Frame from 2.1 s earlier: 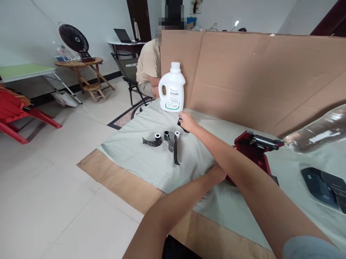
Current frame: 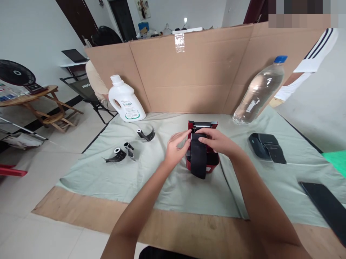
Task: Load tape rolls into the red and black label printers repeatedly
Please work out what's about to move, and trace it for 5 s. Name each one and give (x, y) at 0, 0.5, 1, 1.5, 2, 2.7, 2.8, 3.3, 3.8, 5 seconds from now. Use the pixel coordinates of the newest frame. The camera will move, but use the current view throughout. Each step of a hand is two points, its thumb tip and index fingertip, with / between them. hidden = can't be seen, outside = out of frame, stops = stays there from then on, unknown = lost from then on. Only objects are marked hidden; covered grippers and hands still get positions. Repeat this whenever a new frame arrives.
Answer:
black tape roll with white core: (198, 149) (202, 152) (204, 152) (203, 156) hidden hidden hidden hidden hidden hidden
black tape roll with white core: (143, 135) (143, 135) (143, 135) (143, 135) (143, 135) (143, 135) (143, 135) (143, 135) (143, 135) (144, 158)
left hand: (189, 139)/(192, 131) (188, 153)/(195, 143) (198, 162)/(207, 159) (196, 172)/(206, 163) (192, 176)/(207, 170) (189, 145)/(185, 135) (189, 145)/(188, 135) (189, 145)/(189, 137) (190, 147)/(191, 139) (137, 160)/(144, 155)
right hand: (198, 138)/(193, 136) (202, 142)/(198, 139) (209, 140)/(207, 142) (215, 132)/(214, 136) (213, 147)/(212, 138) (213, 147)/(212, 139) (213, 148)/(212, 139) (214, 147)/(214, 141) (214, 148)/(214, 142) (219, 159)/(216, 152)

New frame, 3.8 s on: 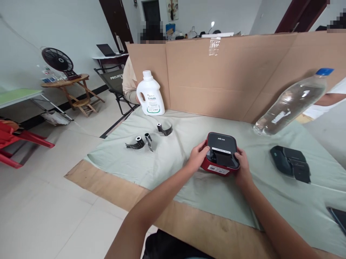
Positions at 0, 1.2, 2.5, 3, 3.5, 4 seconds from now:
red label printer: (221, 153) (222, 154) (149, 116) (154, 118) (156, 120) (156, 121)
black tape roll with white core: (162, 129) (163, 150) (159, 149) stops
left hand: (210, 147)/(211, 140) (156, 150)/(162, 147) (142, 114)/(145, 112) (144, 118)/(147, 114) (144, 119)/(145, 115) (186, 146)/(190, 138)
right hand: (235, 152)/(234, 146) (238, 164)/(234, 157) unknown

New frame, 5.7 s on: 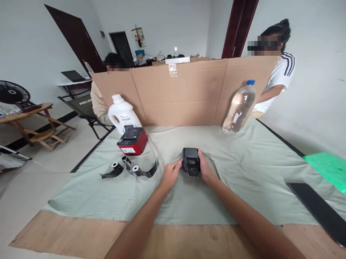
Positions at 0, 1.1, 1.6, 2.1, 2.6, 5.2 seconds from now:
black tape roll with white core: (138, 171) (138, 171) (138, 171) (138, 171) (138, 171) (178, 156)
left hand: (181, 162)/(185, 160) (177, 167)/(180, 155) (176, 168)/(180, 155) (176, 167)/(178, 153) (176, 166)/(178, 153) (176, 162)/(174, 151)
right hand: (198, 152)/(194, 147) (196, 155)/(195, 149) (196, 155)/(195, 149) (201, 156)/(197, 153) (193, 151)/(191, 152) (181, 152)/(177, 151)

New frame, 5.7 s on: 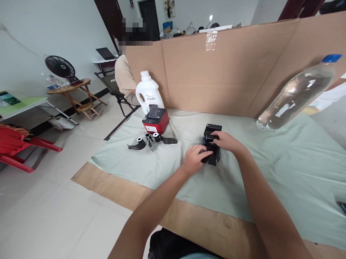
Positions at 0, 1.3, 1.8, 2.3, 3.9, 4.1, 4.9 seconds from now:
black label printer: (211, 144) (210, 151) (206, 147) (269, 148) (285, 157) (280, 154) (289, 158)
left hand: (204, 154)/(212, 152) (205, 165)/(212, 165) (211, 173)/(218, 168) (220, 192)/(229, 180) (220, 193)/(228, 179) (210, 176)/(217, 164) (151, 116)/(152, 119)
right hand: (215, 139)/(209, 136) (210, 143)/(212, 137) (199, 148)/(211, 136) (261, 146)/(274, 137) (275, 149)/(294, 144) (262, 146)/(280, 136) unknown

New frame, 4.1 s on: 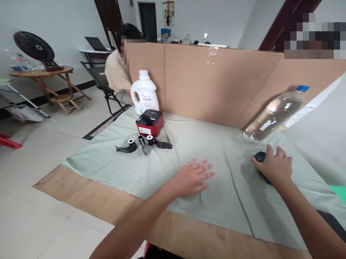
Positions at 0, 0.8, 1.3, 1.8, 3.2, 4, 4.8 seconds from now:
red label printer: (150, 124) (154, 123) (209, 142) (209, 150) stops
black label printer: (262, 164) (270, 167) stops
left hand: (205, 184)/(212, 172) (145, 118)/(146, 121) (196, 143)/(196, 135) (197, 153)/(195, 145) (196, 152)/(197, 157) (195, 154)/(199, 155) (197, 152)/(194, 146)

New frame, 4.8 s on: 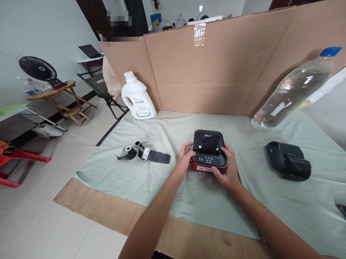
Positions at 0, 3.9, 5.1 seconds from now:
black tape roll with white core: (149, 154) (185, 151) (207, 154)
left hand: (195, 154)/(192, 146) (179, 149)/(183, 144) (204, 170)/(211, 162)
right hand: (212, 166)/(221, 148) (179, 147)/(176, 151) (211, 145)/(209, 144)

